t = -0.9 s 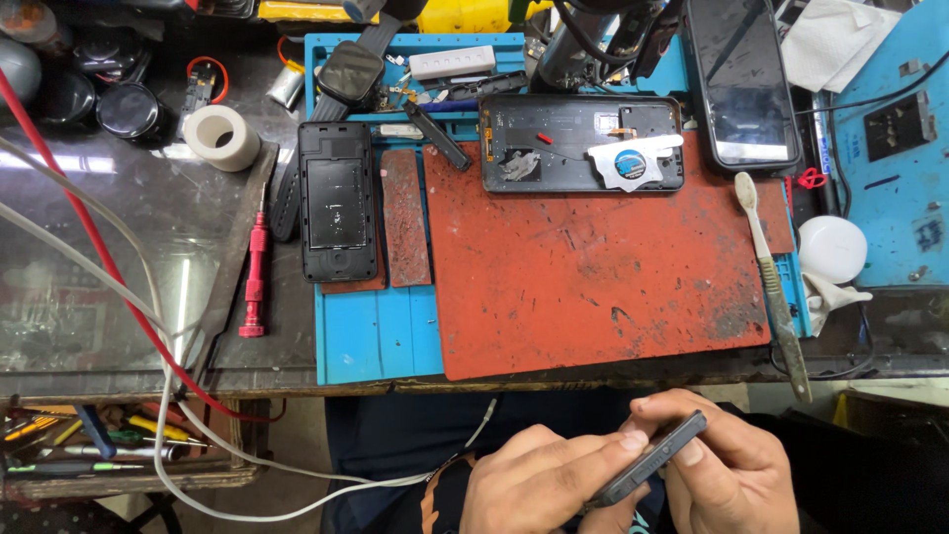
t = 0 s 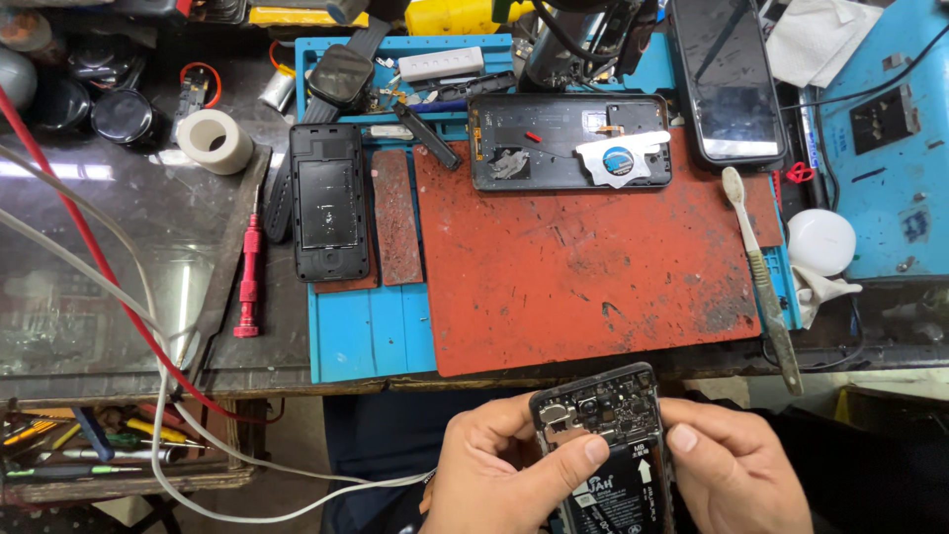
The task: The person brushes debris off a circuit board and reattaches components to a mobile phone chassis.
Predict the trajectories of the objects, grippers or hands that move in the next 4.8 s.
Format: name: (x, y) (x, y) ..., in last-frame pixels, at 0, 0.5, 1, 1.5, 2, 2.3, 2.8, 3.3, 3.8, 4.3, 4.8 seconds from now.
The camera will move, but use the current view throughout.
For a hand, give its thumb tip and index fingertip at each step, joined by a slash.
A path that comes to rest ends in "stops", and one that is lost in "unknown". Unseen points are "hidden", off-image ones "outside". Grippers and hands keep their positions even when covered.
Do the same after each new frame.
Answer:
opened smartphone with exposed battery: (605, 460) (599, 458) (595, 461) (609, 475) (570, 413) (584, 355) (592, 313) (592, 313) (592, 313) (592, 313) (570, 313)
white charging cable: (393, 482) (393, 482) (393, 482) (393, 482) (393, 482) (393, 482) (393, 482) (344, 500) (428, 487) (463, 477) (572, 474)
left hand: (596, 445)/(600, 414) (585, 444)/(590, 415) (580, 448)/(584, 418) (603, 473)/(610, 430) (527, 387)/(510, 362) (505, 382)/(508, 343) (480, 428)/(484, 432) (488, 440)/(474, 422) (590, 533)/(585, 514) (669, 467)/(662, 451) (606, 377)/(647, 300)
right hand: (679, 433)/(632, 401) (681, 453)/(649, 425) (660, 466)/(647, 446) (676, 449)/(677, 471) (638, 450)/(620, 389) (704, 366)/(705, 297) (740, 352)/(768, 317) (574, 451)/(563, 422) (617, 447)/(598, 430) (714, 450)/(677, 409) (678, 427)/(663, 382)

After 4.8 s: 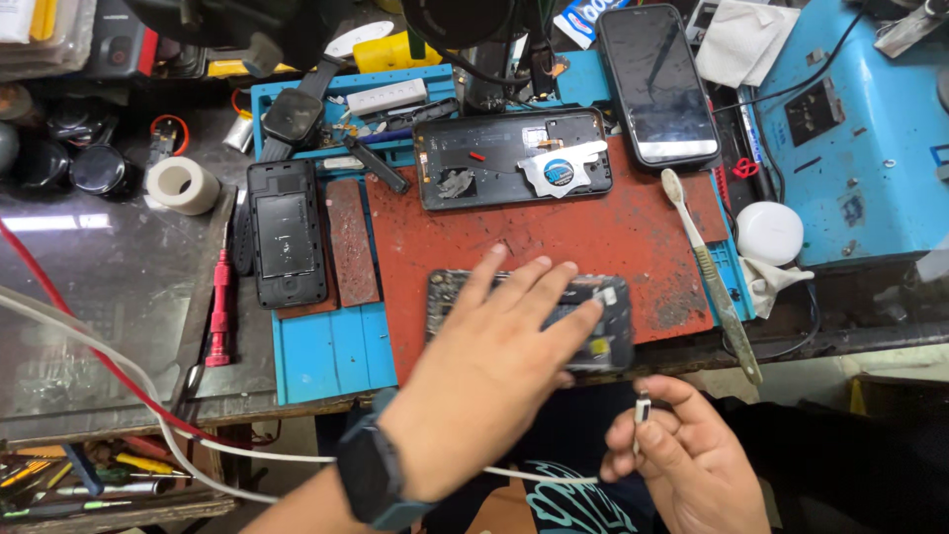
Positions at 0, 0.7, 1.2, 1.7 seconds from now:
opened smartphone with exposed battery: (529, 322) (487, 329) (485, 329) (495, 324)
white charging cable: (534, 476) (535, 431) (538, 409) (540, 405)
left hand: (563, 380)/(592, 302) (503, 392)/(557, 342) (506, 385)/(556, 342) (513, 382)/(563, 330)
right hand: (652, 426)/(637, 384) (617, 389)/(610, 374) (623, 372)/(626, 370) (615, 371)/(624, 353)

